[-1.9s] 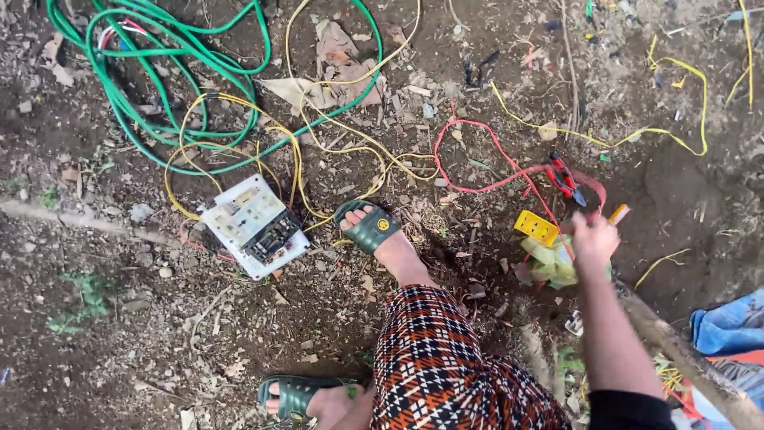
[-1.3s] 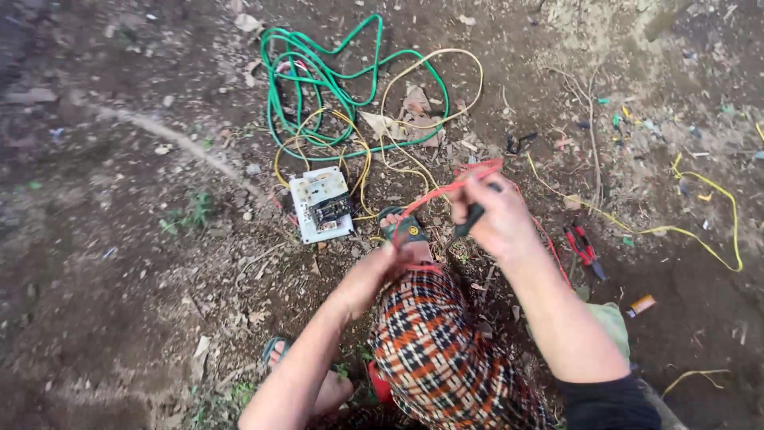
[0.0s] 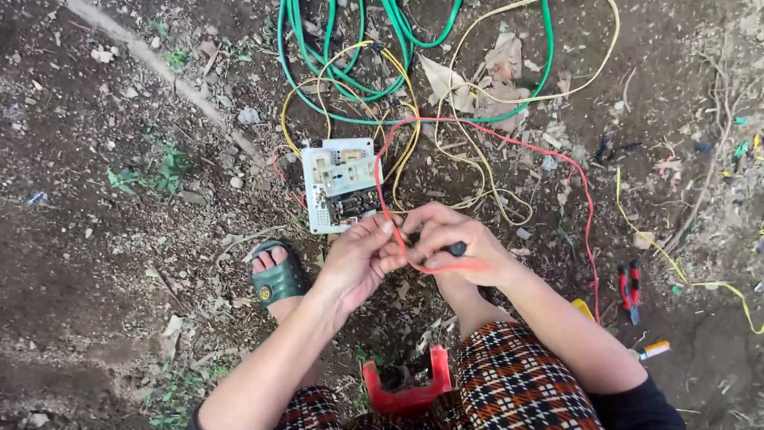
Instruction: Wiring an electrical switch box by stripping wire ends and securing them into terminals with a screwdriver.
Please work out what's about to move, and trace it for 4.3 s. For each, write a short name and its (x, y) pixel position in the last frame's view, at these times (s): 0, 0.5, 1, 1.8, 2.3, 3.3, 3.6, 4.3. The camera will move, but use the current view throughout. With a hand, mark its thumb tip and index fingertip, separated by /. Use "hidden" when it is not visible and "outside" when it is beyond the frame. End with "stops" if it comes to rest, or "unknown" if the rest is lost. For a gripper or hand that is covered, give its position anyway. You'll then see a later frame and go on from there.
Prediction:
red electrical wire: (466, 124) (471, 128) (469, 138) (465, 145) (462, 162) (450, 217) stops
black-handled screwdriver: (456, 248) (461, 263) (431, 271) (431, 262) (418, 303) (429, 286) hidden hidden
left hand: (383, 226)/(395, 225) (391, 245)/(400, 251) (405, 262)/(415, 245) (383, 276)/(399, 280) (390, 314)/(393, 330) (338, 324)/(345, 336) (338, 341)/(346, 340) (372, 317)/(380, 311)
right hand: (424, 264)/(415, 259) (425, 270)/(413, 266) (399, 287)/(410, 293) (402, 266)/(396, 256) (394, 310)/(410, 317) (413, 305)/(402, 274) (385, 315)/(403, 314) (390, 302)/(396, 310)

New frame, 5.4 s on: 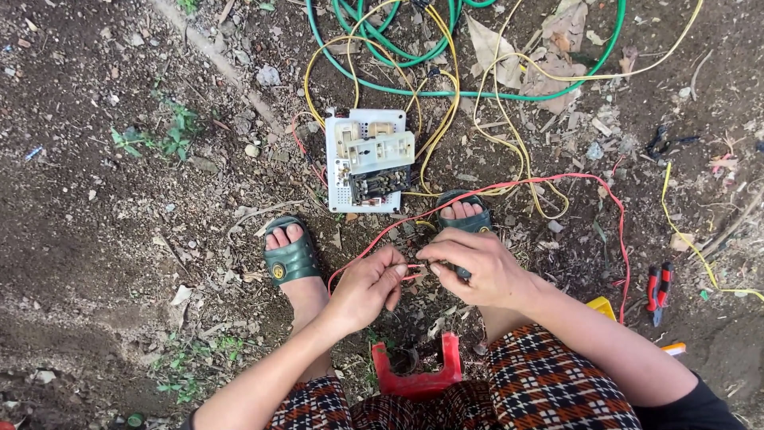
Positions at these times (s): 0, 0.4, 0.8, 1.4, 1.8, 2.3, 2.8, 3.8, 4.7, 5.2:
black-handled screwdriver: (461, 271) (465, 272) (468, 273) (459, 272) (454, 271) (454, 274) (453, 277) hidden (453, 278) (453, 236)
left hand: (402, 267)/(405, 283) (412, 278)/(412, 288) (414, 282)/(408, 290) (412, 293)/(410, 308) (404, 278)/(410, 277) (409, 287)/(408, 296) (404, 281)/(401, 294) (409, 286)/(404, 297) (415, 294)/(414, 310) (386, 247)/(399, 241)
right hand: (434, 264)/(421, 258) (433, 274)/(432, 271) (438, 285)/(445, 293) (431, 279)/(430, 279) (431, 285)/(428, 271) (426, 279)/(431, 283) (432, 286)/(429, 269) (422, 284)/(424, 281) (429, 294)/(446, 305) (429, 251)/(426, 228)

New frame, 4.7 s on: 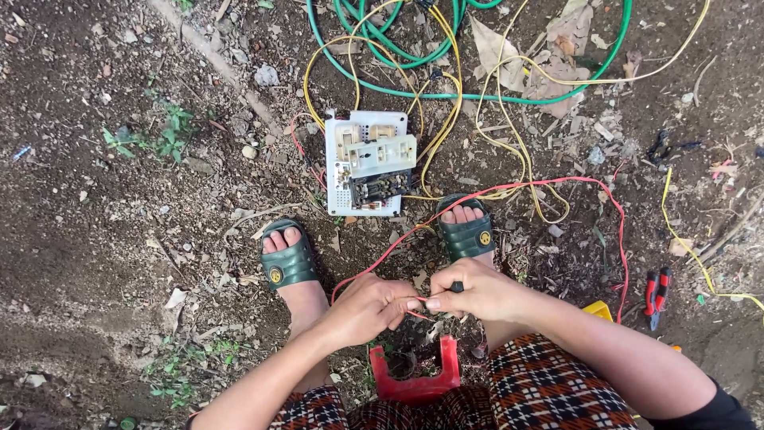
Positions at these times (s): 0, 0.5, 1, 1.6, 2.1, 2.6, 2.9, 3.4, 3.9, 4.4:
red electrical wire: (481, 192) (482, 192) (496, 189) (499, 194) (550, 224) outside hidden hidden outside outside
black-handled screwdriver: (456, 287) (455, 242) (497, 212) (497, 212) (497, 212) (497, 212) (497, 212) (497, 212) hidden hidden
black socket box with cream cover: (383, 170) (383, 170) (383, 170) (384, 176) (393, 210) (514, 400) outside outside outside outside
left hand: (415, 300)/(414, 316) (387, 252)/(400, 245) (371, 240)/(385, 239) (369, 201)/(351, 183) (374, 237)/(362, 216) outside unknown
right hand: (429, 299)/(447, 311) (429, 255)/(426, 232) (409, 271)/(402, 274) (421, 260)/(408, 255) (474, 261)/(460, 250) outside unknown

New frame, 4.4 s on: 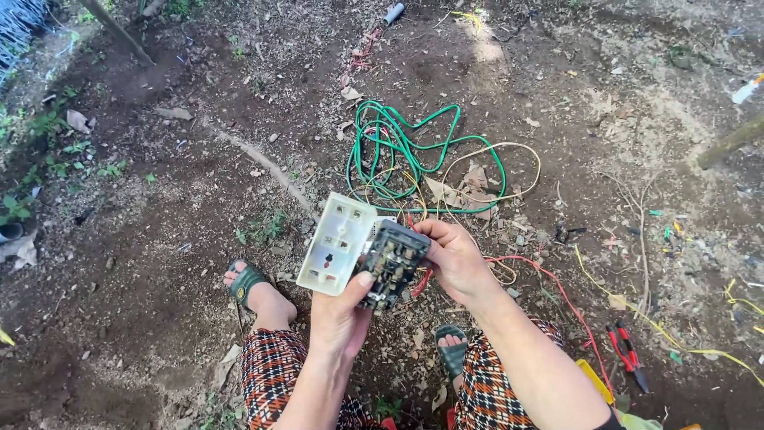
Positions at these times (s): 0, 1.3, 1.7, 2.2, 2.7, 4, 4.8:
black socket box with cream cover: (364, 254) (398, 263) (390, 256) (370, 250) (362, 248) (371, 245) (372, 244)
left hand: (370, 281)/(350, 237) (396, 295)/(378, 250) (391, 283)/(381, 247) (372, 274)/(375, 249) (362, 270)/(369, 249) (374, 253)/(365, 245) (373, 254)/(359, 239)
right hand: (416, 243)/(409, 236) (419, 249)/(416, 246) (419, 239)/(403, 230) (415, 256)/(410, 246) (410, 259)/(408, 252) (408, 240)/(407, 238) (412, 252)/(416, 252)

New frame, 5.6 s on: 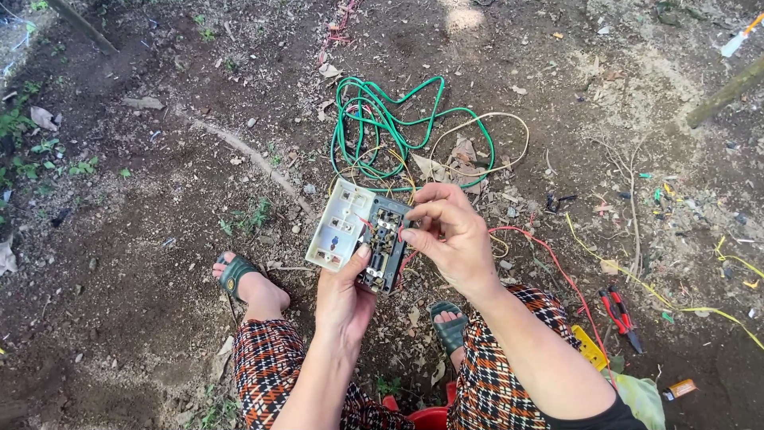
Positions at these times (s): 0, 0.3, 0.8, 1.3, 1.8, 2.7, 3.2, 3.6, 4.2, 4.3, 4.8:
black socket box with cream cover: (363, 235) (363, 234) (363, 232) (357, 232) (353, 236) (349, 237) (349, 237) (344, 235) (343, 233) stops
left hand: (364, 247)/(358, 237) (364, 244)/(357, 236) (366, 244)/(361, 232) (357, 245)/(352, 230) (352, 248)/(335, 232) (353, 248)/(332, 234) (353, 248)/(337, 236) (350, 247)/(331, 233) (353, 246)/(317, 229) (354, 246)/(316, 228) (344, 241)/(322, 227)
right hand: (398, 233)/(406, 217) (394, 229)/(395, 225) (404, 246)/(402, 240) (417, 229)/(401, 235) (413, 233)/(401, 235) (403, 234)/(396, 238) (405, 230)/(393, 235) (397, 228)/(387, 231) (393, 227)/(383, 228) (395, 225)/(385, 225) (388, 226)/(386, 219)

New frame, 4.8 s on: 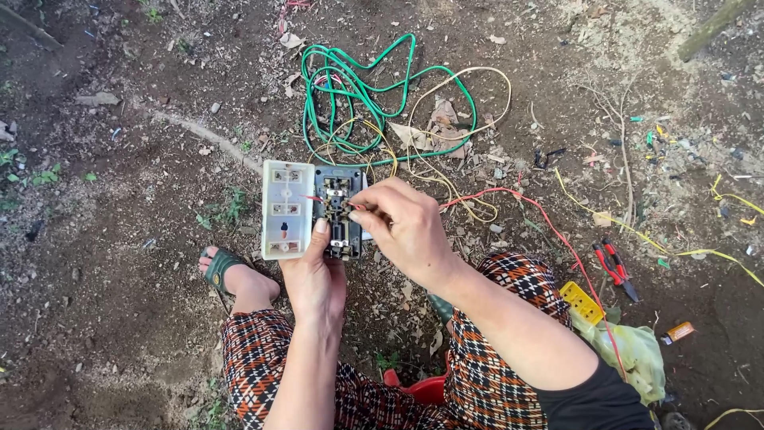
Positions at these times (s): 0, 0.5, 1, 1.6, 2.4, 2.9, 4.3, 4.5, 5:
red electrical wire: (511, 191) (511, 187) (513, 188) (497, 183) (401, 193) (388, 202) (489, 199) stops
black-handled screwdriver: hidden (427, 196) (427, 196) (427, 196) (413, 209) (441, 176) (364, 196) stops
black socket box with cream cover: (314, 211) (309, 216) (301, 217) (301, 232) (272, 264) (285, 249) (319, 231) stops
left hand: (317, 225)/(294, 211) (315, 229)/(294, 211) (311, 230)/(295, 213) (305, 246)/(297, 227) (281, 275)/(256, 260) (291, 261)/(272, 250) (321, 246)/(325, 235) stops
right hand: (357, 207)/(353, 200) (363, 206)/(355, 210) (351, 214)/(346, 215) (351, 243)/(344, 199) (423, 213)/(419, 203) (435, 186)/(437, 175) (342, 205)/(351, 184) (341, 201)/(351, 180) (335, 205)/(345, 179)

